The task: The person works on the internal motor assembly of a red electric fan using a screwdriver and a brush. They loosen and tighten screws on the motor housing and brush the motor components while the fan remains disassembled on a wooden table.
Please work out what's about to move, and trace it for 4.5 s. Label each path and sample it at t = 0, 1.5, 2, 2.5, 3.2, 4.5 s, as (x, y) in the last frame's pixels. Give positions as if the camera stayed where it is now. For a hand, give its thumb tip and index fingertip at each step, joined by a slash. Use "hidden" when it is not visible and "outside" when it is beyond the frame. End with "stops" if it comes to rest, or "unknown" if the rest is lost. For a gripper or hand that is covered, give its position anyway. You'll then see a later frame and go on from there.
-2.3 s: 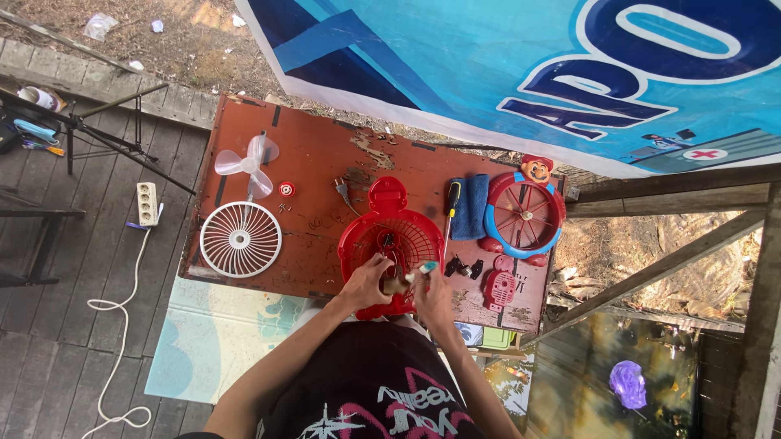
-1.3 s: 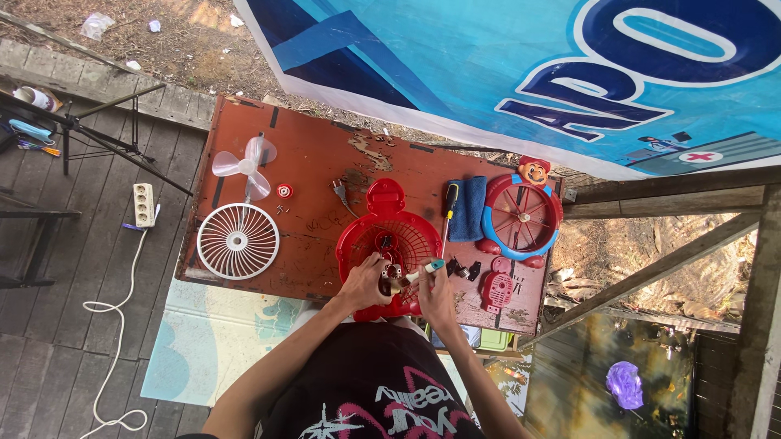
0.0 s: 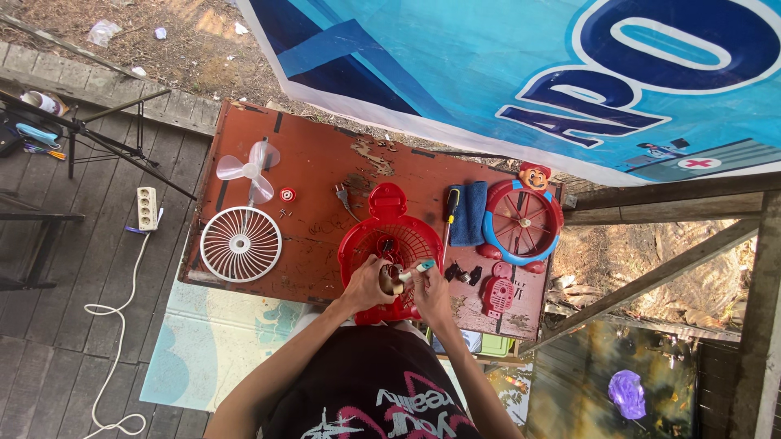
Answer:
paintbrush with teal-tipped handle: (412, 272) (430, 268) (436, 268) (422, 266) (417, 265) (405, 295)
left hand: (394, 299)/(388, 265) (389, 295)/(392, 261) (398, 282)/(390, 262) (397, 284)/(391, 270) (399, 281)/(396, 271) (384, 259)/(388, 273)
right hand: (413, 269)/(411, 269) (439, 262)/(436, 261) (441, 265)/(440, 264) (428, 259)/(431, 254) (420, 261)/(424, 257) (406, 297)/(409, 293)

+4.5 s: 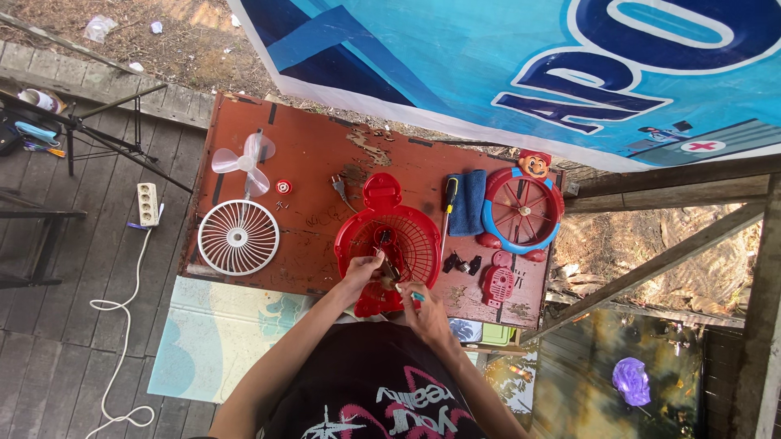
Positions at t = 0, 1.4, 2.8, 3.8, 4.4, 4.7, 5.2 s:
paintbrush with teal-tipped handle: (404, 289) (423, 278) (433, 268) (426, 264) (416, 265) (418, 263) (423, 268)
left hand: (382, 253)/(386, 267) (366, 253)/(384, 260) (373, 252)/(388, 261) (382, 249)/(399, 263) (384, 253)/(403, 264) (384, 254)/(402, 265) (384, 252)/(403, 259)
right hand: (405, 291)/(407, 287) (432, 281)/(434, 281) (445, 259)/(447, 261) (429, 263)/(429, 261) (423, 258)/(425, 256) (425, 254)/(429, 251) (430, 261)/(433, 258)

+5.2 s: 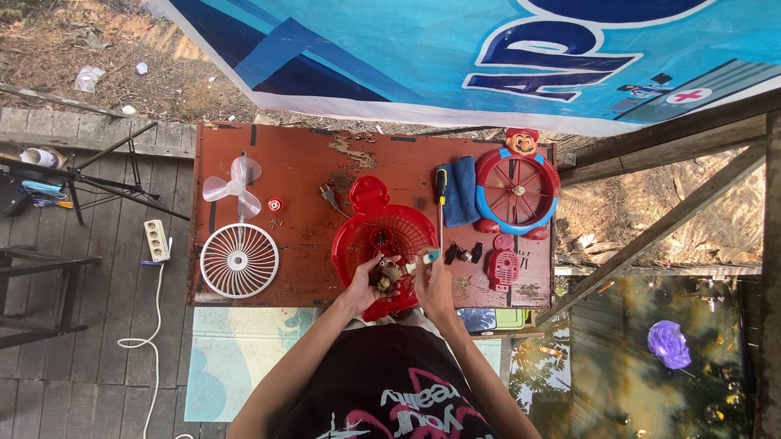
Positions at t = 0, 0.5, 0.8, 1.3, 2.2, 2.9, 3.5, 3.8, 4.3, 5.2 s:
right hand: (420, 256)/(423, 253) (426, 257)/(427, 255) (417, 260)/(419, 258) (430, 258)/(430, 256) (427, 247)/(428, 245) (429, 242)/(426, 242) (425, 240)/(422, 242) (426, 244)/(424, 243) (429, 242)/(428, 244) (410, 250)/(415, 246)

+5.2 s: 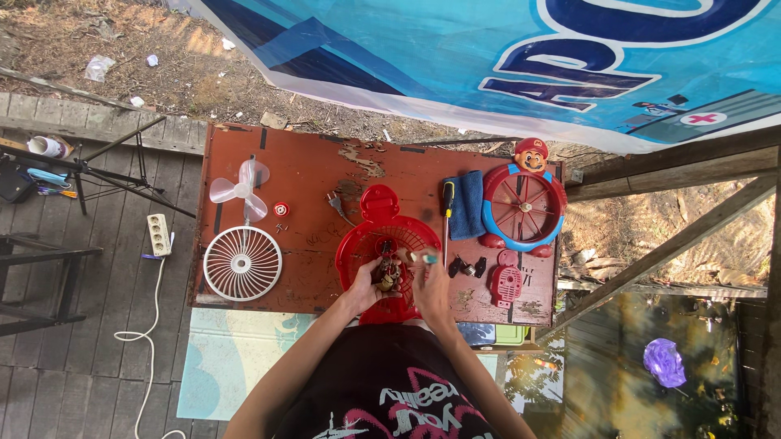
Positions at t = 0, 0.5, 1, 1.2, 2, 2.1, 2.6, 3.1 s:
right hand: (417, 255)/(422, 251) (428, 252)/(429, 249) (421, 258)/(419, 255) (417, 256)/(416, 254) (416, 246)/(417, 245) (417, 247)/(416, 247) (413, 257)/(412, 257) (434, 259)/(436, 254)

